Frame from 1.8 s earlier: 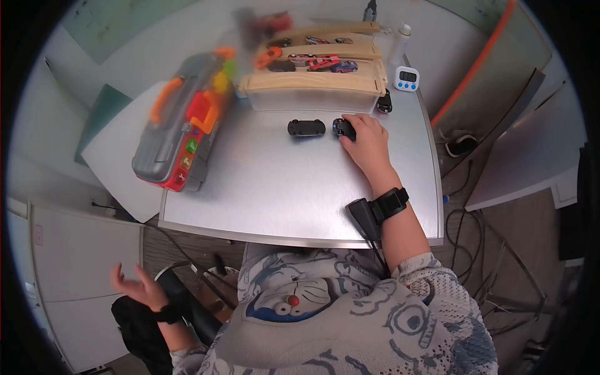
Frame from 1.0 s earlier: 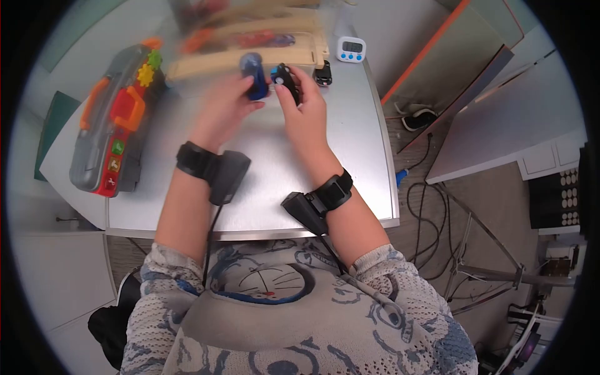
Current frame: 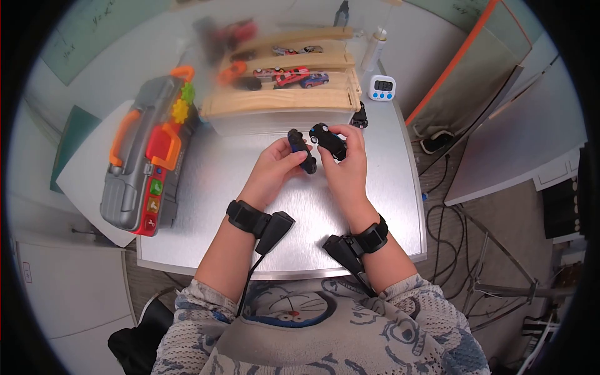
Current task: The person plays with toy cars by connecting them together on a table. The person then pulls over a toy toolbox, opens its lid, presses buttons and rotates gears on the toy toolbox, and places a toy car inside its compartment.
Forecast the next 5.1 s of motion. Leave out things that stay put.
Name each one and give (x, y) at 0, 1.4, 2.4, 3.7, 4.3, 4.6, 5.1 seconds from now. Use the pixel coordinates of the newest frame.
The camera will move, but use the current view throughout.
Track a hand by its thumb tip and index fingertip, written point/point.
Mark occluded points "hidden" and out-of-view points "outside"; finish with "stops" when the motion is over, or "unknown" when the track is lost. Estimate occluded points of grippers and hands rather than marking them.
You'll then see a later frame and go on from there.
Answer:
dark blue toy car: (301, 151) (290, 145) (283, 138) (319, 177) (222, 125) (301, 154) (272, 134)
light blue and black toy car: (328, 142) (300, 142) (301, 145) (362, 121) (289, 161) (310, 143) (298, 152)
left hand: (300, 150)/(303, 140) (289, 144)/(290, 137) (287, 144)/(282, 130) (316, 193)/(315, 172) (216, 127)/(217, 118) (305, 167)/(301, 146) (281, 145)/(277, 129)
right hand: (322, 147)/(329, 128) (303, 155)/(303, 132) (301, 159)/(308, 131) (359, 129)/(368, 107) (288, 172)/(291, 142) (307, 156)/(314, 127) (297, 166)/(302, 135)

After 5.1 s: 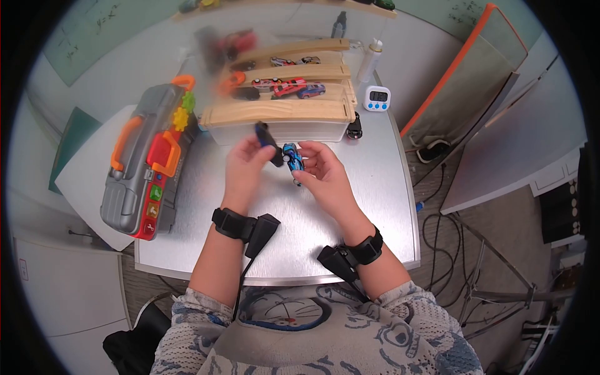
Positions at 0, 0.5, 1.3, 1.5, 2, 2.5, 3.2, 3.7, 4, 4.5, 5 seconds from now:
dark blue toy car: (268, 143) (271, 163) (272, 166) (272, 166) (272, 166) (273, 165) (256, 107) (268, 120) (272, 120) (238, 126) (235, 124)
light blue and black toy car: (293, 161) (310, 164) (308, 177) (313, 171) (318, 169) (319, 122) (294, 122) (299, 122) (296, 120) (325, 120) (335, 118)
clear plastic box with wooden track top: (278, 120) (278, 120) (276, 126) (276, 128) (280, 132) stops
left hand: (277, 154)/(274, 139) (273, 170)/(269, 150) (261, 152)/(250, 132) (262, 152)/(252, 135) (262, 152)/(257, 139) (269, 180)/(267, 167) (248, 117)/(249, 98) (262, 126)/(263, 112) (268, 126)/(267, 115) (232, 132)/(232, 120) (233, 130)/(234, 111)
right hand: (292, 175)/(298, 145) (315, 172)/(308, 153) (308, 182)/(303, 170) (309, 184)/(303, 169) (321, 181)/(322, 162) (329, 133)/(322, 111) (303, 125)/(294, 114) (309, 123)/(300, 118) (306, 122)/(297, 119) (337, 125)/(328, 118) (344, 126)/(339, 113)

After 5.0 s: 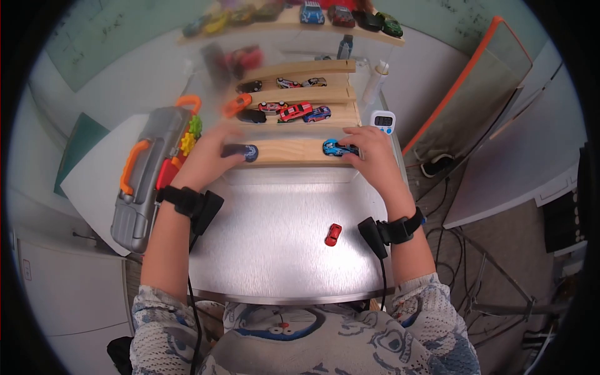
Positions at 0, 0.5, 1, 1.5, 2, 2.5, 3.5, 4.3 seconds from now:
dark blue toy car: (242, 152) (246, 150) (280, 149) (243, 154) (241, 152) (254, 137) (248, 211) (245, 216)
light blue and black toy car: (339, 147) (334, 148) (306, 150) (333, 150) (341, 149) (336, 138) (321, 210) (329, 210)
left hand: (241, 157)/(241, 139) (243, 160)/(244, 142) (276, 160)/(276, 142) (239, 166)/(241, 146) (240, 165)/(242, 141) (251, 139)/(254, 133) (246, 221)/(244, 207) (245, 228)/(242, 207)
right hand: (349, 155)/(344, 143) (341, 155)/(337, 141) (311, 157)/(307, 144) (337, 156)/(336, 145) (346, 156)/(347, 135) (338, 148)/(338, 125) (328, 217)/(323, 204) (335, 222)/(333, 201)

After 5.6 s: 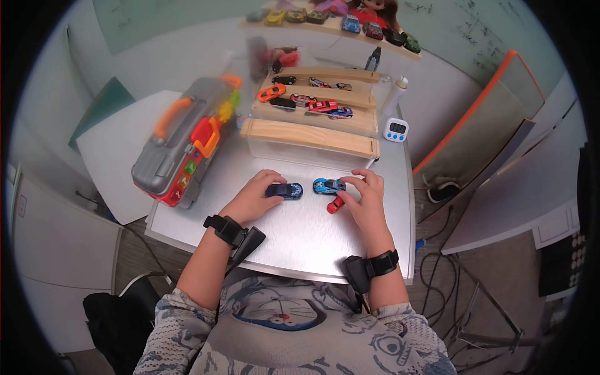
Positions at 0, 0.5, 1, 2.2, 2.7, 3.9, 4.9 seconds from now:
small red toy car: (336, 204) (336, 204) (320, 220) (336, 199) (334, 199) (335, 204) (345, 229)
left hand: (281, 202)/(284, 184) (278, 205)/(282, 188) (276, 202)/(280, 186) (276, 210)/(280, 190) (275, 206)/(279, 186) (280, 208)/(274, 195) (293, 200)/(290, 183)
right hand: (339, 194)/(341, 181) (337, 196)/(339, 182) (319, 228)/(318, 188) (329, 201)/(331, 186) (330, 201)/(331, 186) (333, 205)/(331, 183) (330, 191)/(334, 181)

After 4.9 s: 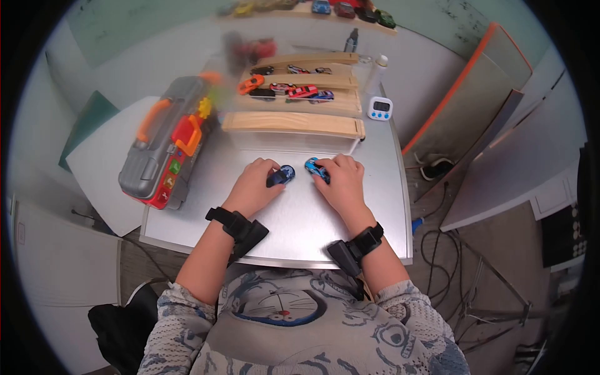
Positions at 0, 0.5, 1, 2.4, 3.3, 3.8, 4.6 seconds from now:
dark blue toy car: (280, 175) (247, 200) (237, 206) (246, 172) (298, 143) (279, 107) (261, 121)
light blue and black toy car: (317, 170) (337, 199) (339, 201) (318, 217) (310, 138) (316, 112) (319, 123)
left hand: (281, 188)/(277, 171) (244, 212)/(241, 198) (236, 221)/(231, 195) (240, 179)/(242, 160) (301, 154)/(304, 134) (276, 120)/(275, 93) (250, 126)/(259, 113)
right hand: (318, 175)/(321, 164) (341, 208)/(342, 198) (347, 208)/(345, 196) (324, 226)/(318, 210) (311, 141)/(314, 123) (315, 118)/(319, 104) (326, 125)/(320, 119)

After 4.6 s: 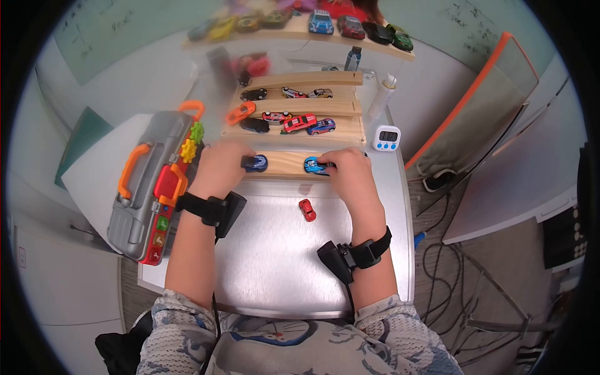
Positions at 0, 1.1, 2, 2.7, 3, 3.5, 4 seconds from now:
dark blue toy car: (253, 163) (304, 208) (300, 210) (299, 209) (295, 212) (289, 205) (285, 206)
light blue and black toy car: (319, 166) (318, 193) (313, 201) (305, 199) (304, 206) (308, 201) (312, 197)
left hand: (241, 170)/(250, 154) (298, 189)/(315, 186) (291, 200)/(304, 194) (288, 195)/(306, 192) (288, 195)/(306, 194) (290, 194)/(301, 187) (282, 189)/(296, 191)
right hand: (327, 169)/(320, 161) (314, 207)/(321, 184) (316, 211)/(313, 193) (311, 210)/(306, 192) (309, 217)/(300, 199) (305, 214)/(315, 190) (309, 210)/(322, 187)

